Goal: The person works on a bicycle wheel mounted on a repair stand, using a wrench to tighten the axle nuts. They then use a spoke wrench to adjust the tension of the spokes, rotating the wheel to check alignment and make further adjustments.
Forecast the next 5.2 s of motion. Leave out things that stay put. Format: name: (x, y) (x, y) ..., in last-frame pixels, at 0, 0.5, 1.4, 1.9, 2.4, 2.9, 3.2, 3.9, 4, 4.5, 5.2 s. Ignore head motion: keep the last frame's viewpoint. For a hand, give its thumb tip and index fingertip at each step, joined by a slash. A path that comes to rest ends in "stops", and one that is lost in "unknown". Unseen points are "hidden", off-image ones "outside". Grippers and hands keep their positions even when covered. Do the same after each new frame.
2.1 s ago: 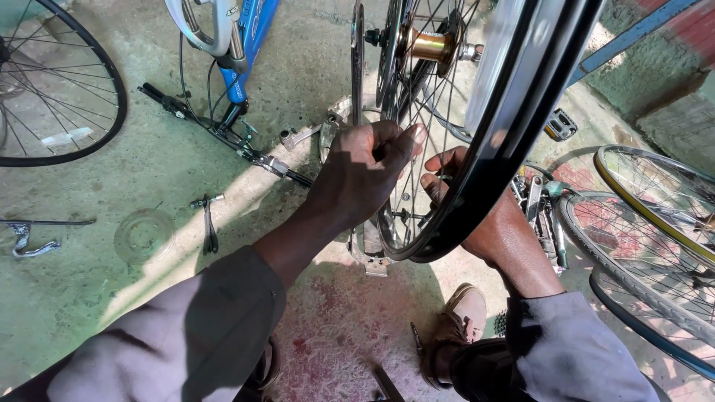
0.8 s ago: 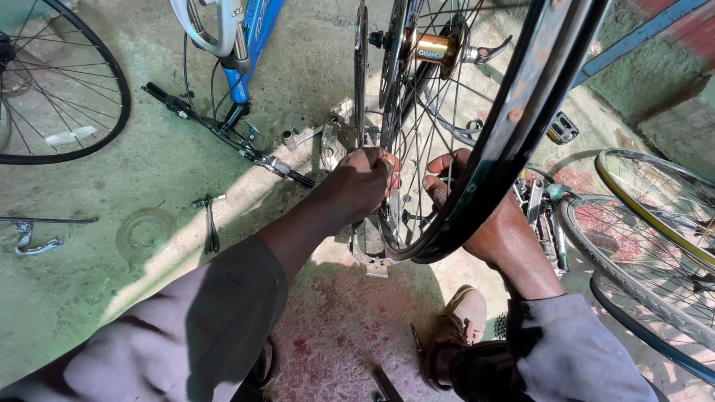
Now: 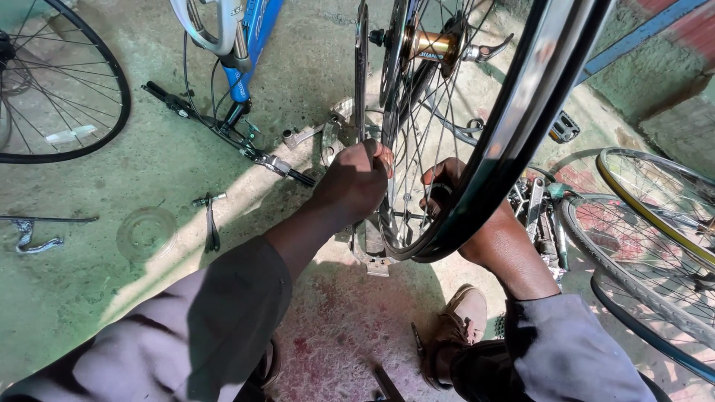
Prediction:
small round silver spoke wrench: (438, 193) (437, 194) (414, 201) hidden hidden hidden hidden hidden hidden hidden hidden
left hand: (382, 157)/(393, 167) (392, 152)/(404, 167) (405, 152)/(410, 160) (415, 153)/(413, 161) (412, 154)/(411, 161) (400, 164)/(397, 162) (386, 169)/(390, 164) (404, 110)/(410, 147) (387, 110)/(395, 133) (406, 117)/(427, 155) (418, 122)/(422, 156)
right hand: (429, 202)/(427, 186) (429, 198)/(425, 190) (408, 221)/(412, 199) (416, 223)/(416, 193) (421, 180)/(422, 188) (415, 205)/(426, 194) (420, 213)/(430, 200) (420, 219)/(425, 212) (421, 221)/(425, 215) (422, 224)/(422, 224) (451, 230)/(447, 217)

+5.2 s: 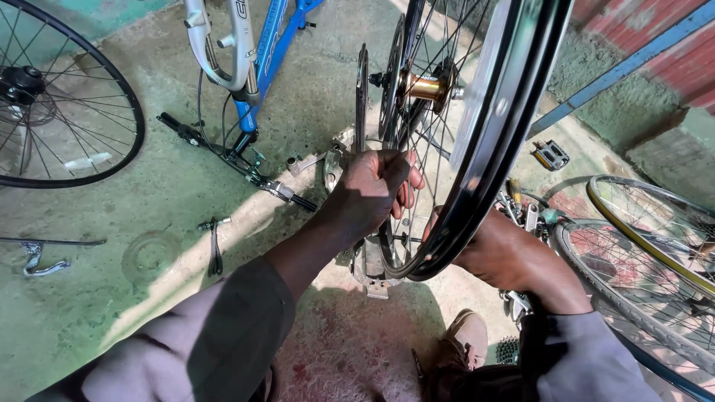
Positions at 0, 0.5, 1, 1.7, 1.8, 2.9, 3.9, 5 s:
left hand: (414, 154)/(418, 184) (406, 183)/(397, 206) (400, 198)/(395, 197) (397, 184)/(392, 200) (395, 190)/(390, 196) (395, 198)/(403, 207) (397, 167)/(401, 179) (376, 162)/(385, 172)
right hand: (447, 253)/(443, 241) (426, 258)/(417, 251) (417, 256)/(417, 250) (418, 257)/(425, 252) (421, 253)/(427, 247) (424, 149)/(436, 151) (463, 152)/(470, 158) (446, 194)/(448, 199)

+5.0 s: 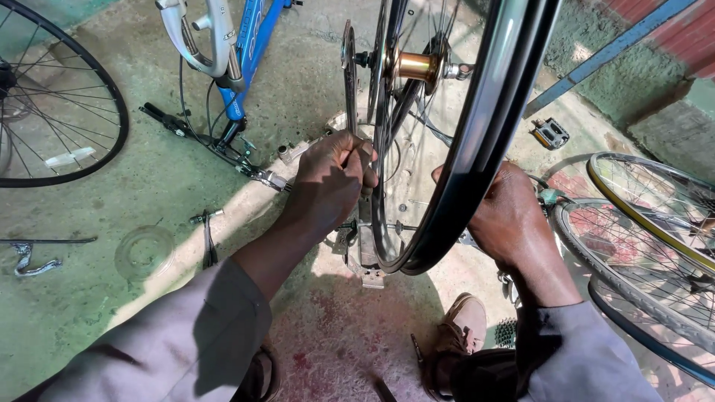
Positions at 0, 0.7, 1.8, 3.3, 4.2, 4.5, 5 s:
left hand: (363, 147)/(374, 157) (363, 169)/(362, 180) (357, 181)/(360, 185) (354, 126)/(378, 154) (361, 136)/(376, 156) (370, 145)/(375, 160) (394, 162)/(395, 190)
right hand: (438, 180)/(440, 185) (464, 215)/(467, 215) (412, 260)/(422, 260) (419, 282)/(433, 255) (420, 282)/(423, 249) (427, 280)/(426, 251) (421, 274)/(419, 250)

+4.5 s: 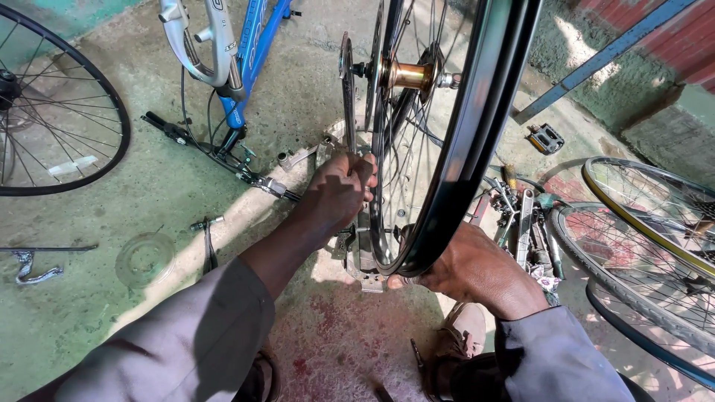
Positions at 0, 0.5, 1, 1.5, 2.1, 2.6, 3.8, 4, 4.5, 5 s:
left hand: (367, 153)/(372, 167) (391, 169)/(392, 196) (395, 171)/(392, 194) (398, 171)/(393, 192) (400, 166)/(394, 194) (390, 163)/(392, 186) (373, 147)/(384, 165) (373, 150)/(382, 166) (377, 167)/(380, 190) (384, 162)/(378, 175)
right hand: (424, 285)/(423, 257) (418, 279)/(416, 256) (426, 283)/(433, 266) (423, 278)/(433, 264) (424, 277)/(437, 262) (428, 277)/(441, 261) (433, 264)/(437, 260) (432, 265)/(436, 264) (434, 266)/(436, 261) (422, 189)/(431, 175)

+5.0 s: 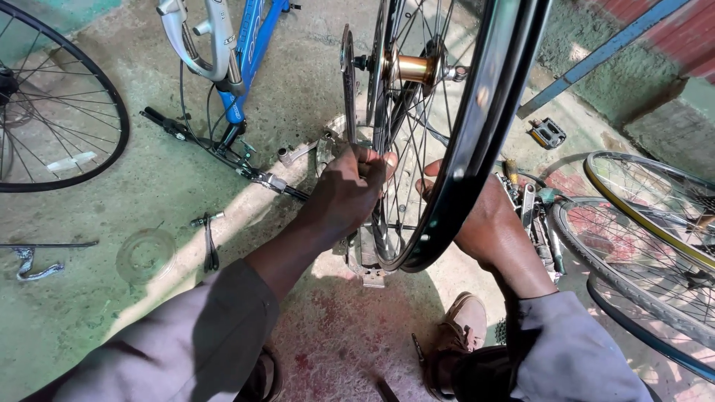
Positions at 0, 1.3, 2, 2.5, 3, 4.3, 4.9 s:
small round silver spoke wrench: hidden (432, 188) (435, 196) (435, 191) (431, 195) (426, 202) hidden
left hand: (382, 157)/(377, 170) (348, 199)/(360, 192) (358, 202)/(369, 195) (356, 204)/(371, 196) (358, 211)/(368, 204) (369, 180)/(402, 190) (379, 229)/(388, 230)
right hand: (421, 184)/(430, 170) (425, 183)/(427, 170) (427, 211)/(433, 179) (429, 192)/(434, 174) (422, 200)/(431, 177) (417, 198)/(426, 185) (425, 188)/(432, 180)

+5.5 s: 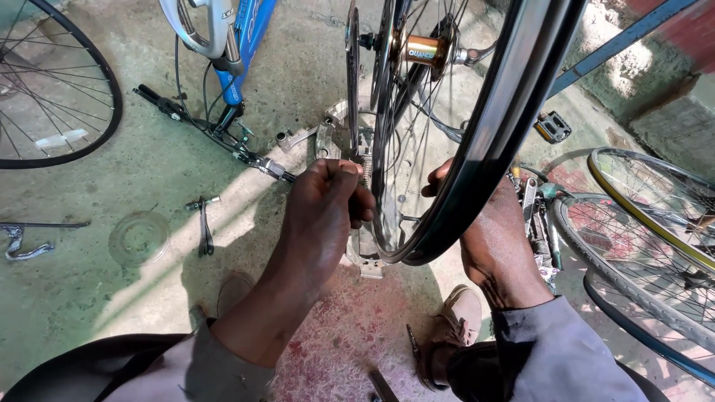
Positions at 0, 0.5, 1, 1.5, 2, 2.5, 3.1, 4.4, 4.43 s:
left hand: (350, 171)/(361, 176) (352, 187)/(356, 190) (354, 193)/(361, 192) (352, 208)/(368, 205) (352, 196)/(360, 190) (374, 172)/(382, 177) (412, 184)/(427, 186) (389, 175)/(399, 181) (389, 173)/(400, 184)
right hand: (436, 175)/(444, 176) (430, 177)/(439, 185) (440, 161)/(446, 160) (454, 151)/(455, 157) (450, 157)/(451, 164) (442, 156)/(445, 161) (454, 143)/(457, 147) (455, 158)/(451, 167) (456, 160)/(451, 167)

